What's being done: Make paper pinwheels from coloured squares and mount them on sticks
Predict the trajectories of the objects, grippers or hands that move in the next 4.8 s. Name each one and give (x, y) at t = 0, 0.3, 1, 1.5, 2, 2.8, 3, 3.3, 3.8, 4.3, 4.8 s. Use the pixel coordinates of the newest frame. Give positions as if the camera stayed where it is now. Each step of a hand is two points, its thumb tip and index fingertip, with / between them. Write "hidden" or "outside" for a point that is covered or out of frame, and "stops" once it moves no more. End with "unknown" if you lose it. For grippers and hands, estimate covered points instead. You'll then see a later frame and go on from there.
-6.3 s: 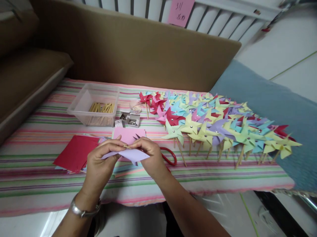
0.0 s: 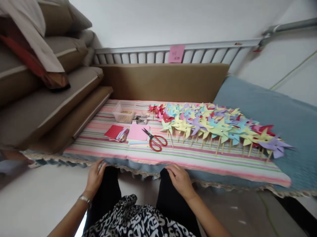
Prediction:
red paper square: (114, 132) (114, 131) hidden hidden (116, 130) (129, 135) (127, 140) (138, 151) (124, 149) (112, 147) (127, 138)
red-handled scissors: (154, 139) (154, 139) (154, 139) (154, 139) (154, 139) (154, 139) (154, 139) (154, 139) (154, 139) (152, 139) (163, 138)
left hand: (106, 163)/(106, 159) (115, 137)/(115, 135) unknown
right hand: (168, 169)/(164, 169) (172, 167)/(168, 167) (174, 167)/(170, 166) (175, 167)/(172, 166) (175, 167)/(172, 166) (161, 165)/(158, 163) (152, 161)/(150, 161) (144, 150)/(144, 152) (132, 149)/(133, 151) (155, 144)/(154, 136) (158, 140)/(160, 134)

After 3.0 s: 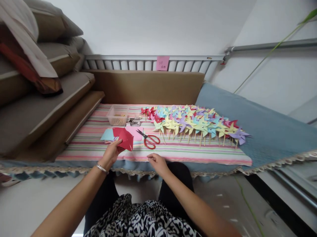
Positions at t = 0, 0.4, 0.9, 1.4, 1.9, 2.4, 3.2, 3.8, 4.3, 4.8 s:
red paper square: (125, 140) (136, 149) (122, 149) (111, 148) (125, 138) (148, 128) (141, 134) (142, 136) (143, 137) (145, 137)
red-handled scissors: (148, 138) (148, 138) (148, 138) (146, 139) (156, 136) (170, 164) (162, 170) (163, 175) (167, 177) (166, 176)
left hand: (123, 140)/(123, 140) (130, 149)/(132, 147) (123, 148)/(122, 146) (112, 149)/(111, 146) (126, 139)/(125, 136) (147, 129)/(147, 126) (141, 134)/(142, 131) (142, 136)/(141, 133) (145, 137)/(143, 136) (147, 139)/(145, 137)
right hand: (148, 158)/(147, 157) (142, 148)/(141, 150) (130, 148)/(130, 151) (149, 143)/(148, 136) (153, 138)/(154, 134) (161, 163)/(160, 157) (153, 169)/(152, 164) (154, 174)/(153, 167) (158, 175)/(156, 171) (156, 174)/(155, 173)

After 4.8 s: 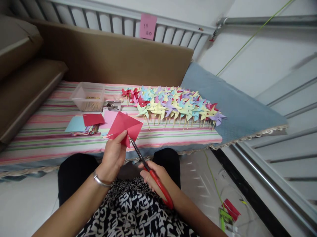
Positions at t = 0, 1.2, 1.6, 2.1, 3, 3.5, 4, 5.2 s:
red paper square: (125, 128) (129, 130) (130, 131) (131, 130) (139, 137) (128, 133) stops
red-handled scissors: (151, 171) (151, 170) (151, 170) (152, 172) (161, 139) (163, 166) (159, 174) (158, 175)
left hand: (127, 130)/(125, 128) (131, 133)/(129, 131) (132, 134)/(132, 132) (132, 132)/(131, 131) (141, 141)/(142, 137) (131, 138)/(132, 133) stops
right hand: (140, 172)/(139, 169) (141, 171)/(139, 167) (141, 171)/(140, 167) (142, 173)/(141, 168) (149, 142)/(152, 134) (151, 167)/(148, 156) (147, 177)/(145, 173) (152, 181)/(147, 173)

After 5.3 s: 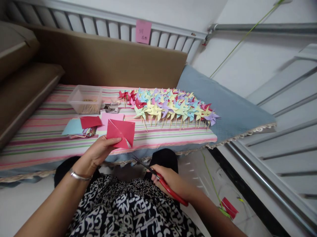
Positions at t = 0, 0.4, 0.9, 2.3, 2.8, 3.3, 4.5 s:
red paper square: (121, 133) (136, 150) (134, 142) (125, 143) (124, 142) (132, 154) (118, 144)
red-handled scissors: (158, 177) (158, 139) (154, 142) (155, 174) (156, 176) (162, 150) (154, 180)
left hand: (124, 139)/(125, 135) (133, 154)/(136, 150) (135, 141)/(136, 138) (130, 144)/(128, 142) (128, 143)/(126, 140) (133, 156)/(134, 152) (121, 144)/(120, 139)
right hand: (156, 180)/(150, 175) (150, 145)/(150, 134) (144, 144)/(148, 135) (145, 179)/(144, 177) (146, 181)/(146, 179) (152, 157)/(152, 144) (144, 184)/(140, 175)

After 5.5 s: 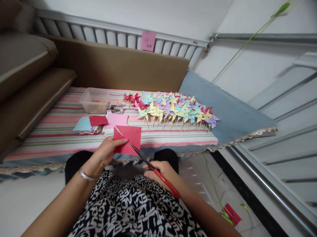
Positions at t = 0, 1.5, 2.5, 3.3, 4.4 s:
red paper square: (127, 140) (124, 149) (120, 147) (122, 149) (135, 159)
red-handled scissors: (154, 169) (149, 147) (159, 183) (159, 182) (153, 146)
left hand: (130, 140)/(130, 136) (131, 149)/(130, 142) (126, 148)/(125, 139) (127, 150)/(127, 141) (138, 160)/(139, 156)
right hand: (144, 174)/(142, 169) (141, 152)/(143, 141) (147, 188)/(146, 187) (147, 188)/(147, 184) (145, 155)/(145, 142)

